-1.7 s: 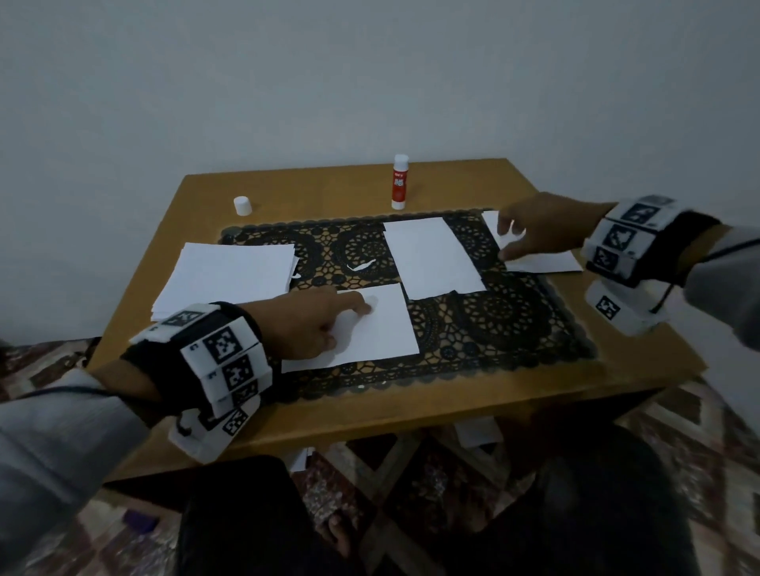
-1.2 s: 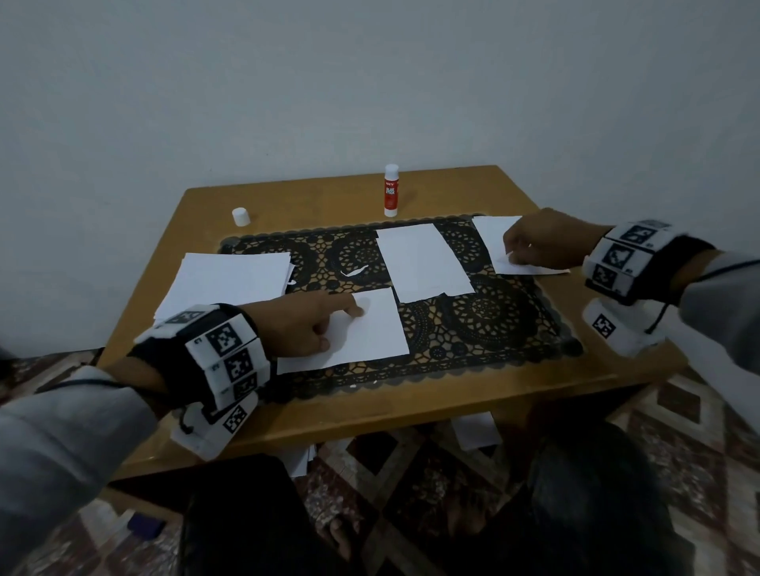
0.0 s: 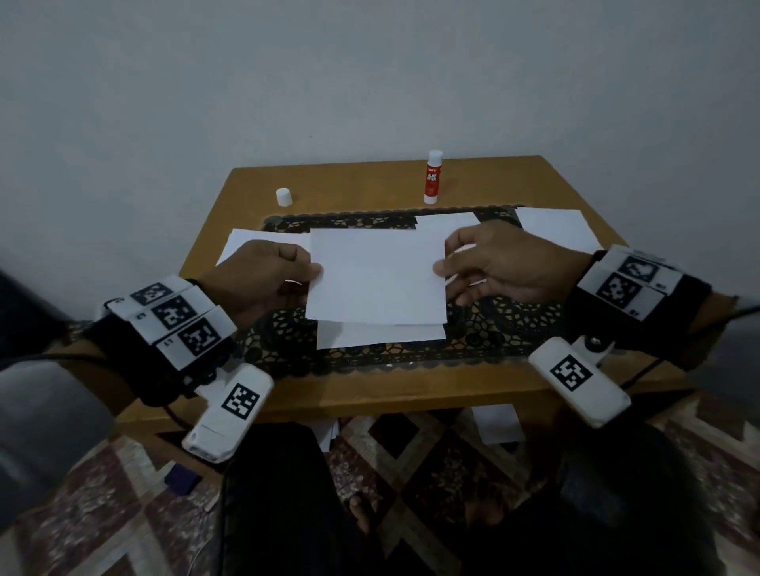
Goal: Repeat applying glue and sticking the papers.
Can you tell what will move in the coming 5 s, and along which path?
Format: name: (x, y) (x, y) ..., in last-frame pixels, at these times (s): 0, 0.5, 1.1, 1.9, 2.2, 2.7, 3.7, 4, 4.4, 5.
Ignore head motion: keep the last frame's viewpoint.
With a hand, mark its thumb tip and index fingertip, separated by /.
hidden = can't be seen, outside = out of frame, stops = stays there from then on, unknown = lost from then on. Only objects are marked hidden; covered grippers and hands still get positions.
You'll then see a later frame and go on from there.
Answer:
white paper sheet: (376, 276) (377, 307) (378, 310) stops
left hand: (320, 271)/(308, 278) (325, 297)/(313, 311) (331, 302)/(313, 311) (350, 287)/(347, 271) (345, 282)/(342, 278) (340, 290)/(342, 282) (342, 290)/(357, 277) (341, 288)/(360, 273) (364, 330)/(369, 290) (345, 341)/(373, 299)
right hand: (433, 268)/(443, 266) (422, 287)/(437, 297) (424, 293)/(442, 299) (420, 295)/(423, 272) (423, 288)/(399, 260) (410, 298)/(405, 297) (390, 376)/(403, 309) (389, 388)/(394, 335) (388, 393)/(403, 340) (382, 386)/(410, 359)

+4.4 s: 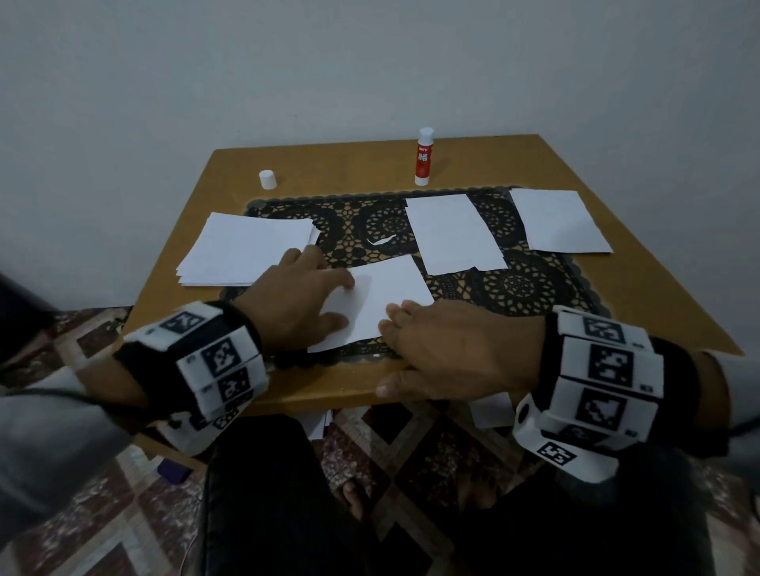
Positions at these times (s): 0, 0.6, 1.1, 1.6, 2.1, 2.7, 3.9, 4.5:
white paper sheet: (369, 302) (365, 303) (351, 277) (246, 229) (242, 248) hidden (248, 238) (248, 238)
white paper sheet: (454, 234) (454, 234) (454, 234) (454, 234) (454, 234) (454, 234) (498, 212) (398, 271)
left hand: (351, 318)/(356, 277) (332, 330)/(360, 286) (315, 263)/(330, 227) (208, 227)/(193, 197) (217, 241)/(202, 225) (377, 219)/(381, 195) (448, 215)/(451, 203) (324, 268)/(374, 278)
right hand: (375, 384)/(392, 328) (368, 377)/(398, 348) (403, 266)/(409, 239) (305, 242)/(307, 245) (296, 233)/(301, 238) (482, 191)/(490, 197) (492, 190)/(500, 196) (490, 199)/(497, 206)

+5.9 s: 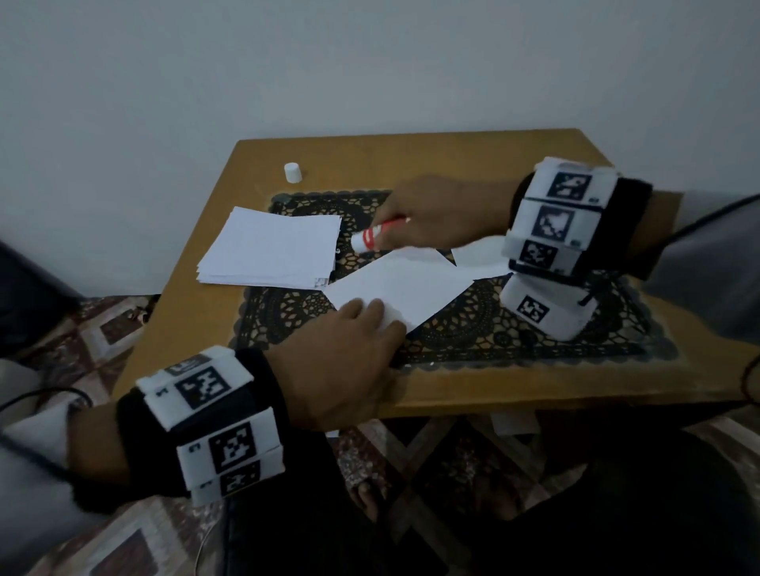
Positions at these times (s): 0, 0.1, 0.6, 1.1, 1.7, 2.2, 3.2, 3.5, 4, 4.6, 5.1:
red and white glue stick: (380, 234) (367, 253) (379, 238) (434, 202) (418, 218) (429, 232) (457, 252) (435, 273) (395, 303) (531, 254) (546, 256)
white paper sheet: (398, 287) (397, 293) (396, 292) (407, 282) (407, 292) (407, 295) (398, 292) (394, 295) (375, 306) (396, 293) (396, 288)
left hand: (399, 370)/(402, 327) (393, 373)/(407, 318) (391, 362)/(405, 324) (382, 340)/(403, 305) (388, 338)/(401, 295) (390, 336)/(401, 293) (381, 313)/(434, 269) (383, 312)/(431, 272) (377, 311)/(411, 268) (416, 291)/(453, 243) (415, 281)/(440, 241)
right hand: (369, 238)/(397, 247) (352, 266)/(367, 256) (365, 253)/(376, 238) (420, 209)/(442, 202) (406, 219)/(428, 213) (415, 234)/(438, 231) (440, 256)/(463, 252) (415, 273)/(432, 266) (374, 307)/(394, 298) (506, 251)/(535, 253) (514, 254)/(539, 254)

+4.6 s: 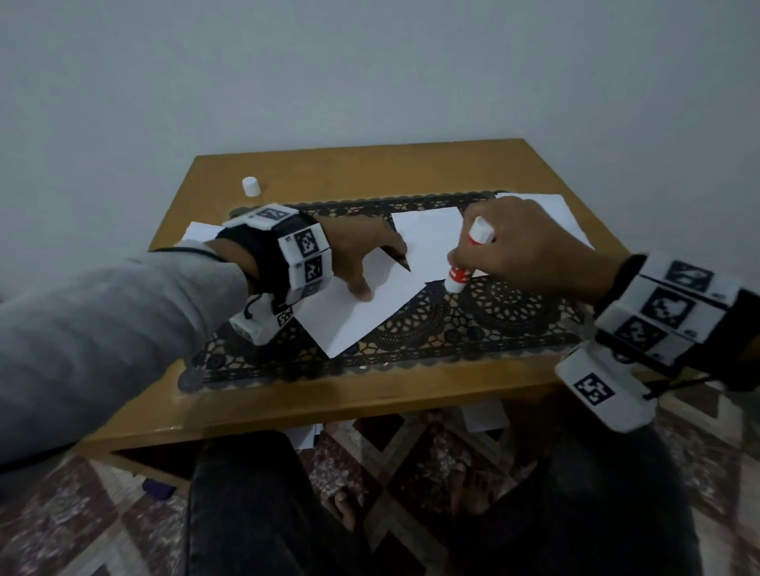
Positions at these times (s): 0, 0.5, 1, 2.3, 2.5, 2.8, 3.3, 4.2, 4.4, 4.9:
red and white glue stick: (468, 255) (483, 257) (487, 265) (407, 260) (405, 274) (389, 299) (435, 232) (462, 159) stops
white paper sheet: (354, 299) (355, 294) (354, 294) (346, 327) (350, 328) (344, 330) (349, 329) (353, 324) stops
left hand: (372, 296)/(406, 249) (371, 286)/(395, 248) (374, 280)/(388, 249) (340, 316)/(349, 281) (358, 338)/(387, 302) (358, 339)/(385, 305) (358, 338)/(388, 303) (362, 335)/(392, 295) stops
right hand: (447, 254)/(472, 255) (453, 256)/(475, 255) (457, 266)/(475, 261) (391, 260)/(416, 255) (389, 275)/(409, 269) (376, 301)/(396, 295) (448, 246)/(451, 227) (461, 176)/(488, 161) (502, 199)/(522, 180) (562, 252)/(587, 248)

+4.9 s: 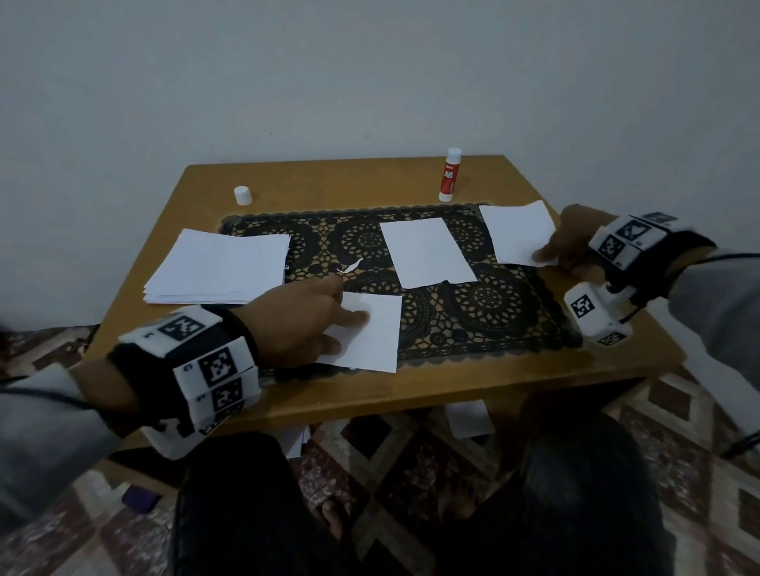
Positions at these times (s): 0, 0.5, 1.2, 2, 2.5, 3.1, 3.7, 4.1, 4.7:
white paper sheet: (347, 330) (344, 331) (334, 350) stops
white paper sheet: (522, 233) (524, 204) (326, 294) (330, 327) (330, 329) (332, 326) (338, 325) stops
left hand: (350, 338)/(380, 300) (342, 337)/(364, 310) (279, 272)/(257, 301) (294, 297)/(267, 307) (297, 304)/(271, 292) (324, 353)/(329, 298) (328, 353)/(330, 297) (329, 353)/(331, 297) (319, 340)/(312, 311)
right hand: (540, 261)/(562, 257) (534, 200)/(548, 203) (383, 289)/(394, 294) (380, 321)/(405, 329) (379, 329)/(421, 332) (342, 412)/(347, 327) (343, 395)/(348, 321) (366, 378)/(367, 312) (376, 350)/(377, 325)

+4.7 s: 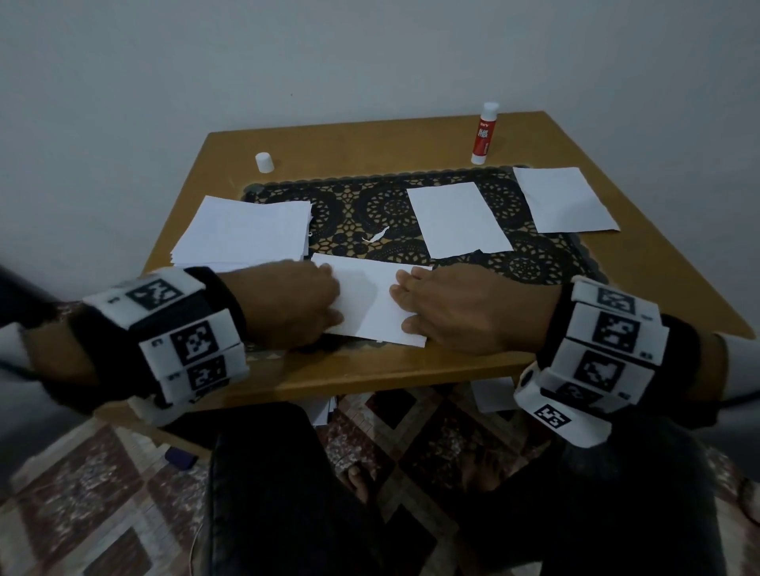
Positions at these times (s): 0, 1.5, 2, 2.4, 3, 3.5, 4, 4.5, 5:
white paper sheet: (360, 321) (360, 321) (360, 321) (360, 321) (299, 316) hidden hidden hidden hidden
left hand: (345, 311)/(337, 281) (338, 299)/(330, 253) (359, 276)/(350, 263) (394, 230)/(375, 276) (315, 259)/(320, 244) (330, 237)/(334, 251) (344, 306)/(371, 270) (328, 282)/(344, 244) (316, 259)/(321, 246)
right hand: (404, 322)/(404, 297) (400, 324)/(394, 291) (401, 328)/(392, 287) (400, 327)/(392, 272) (399, 324)/(375, 273) (399, 324)/(376, 273) (400, 323)/(384, 285) (395, 324)/(383, 289) (401, 320)/(377, 289)

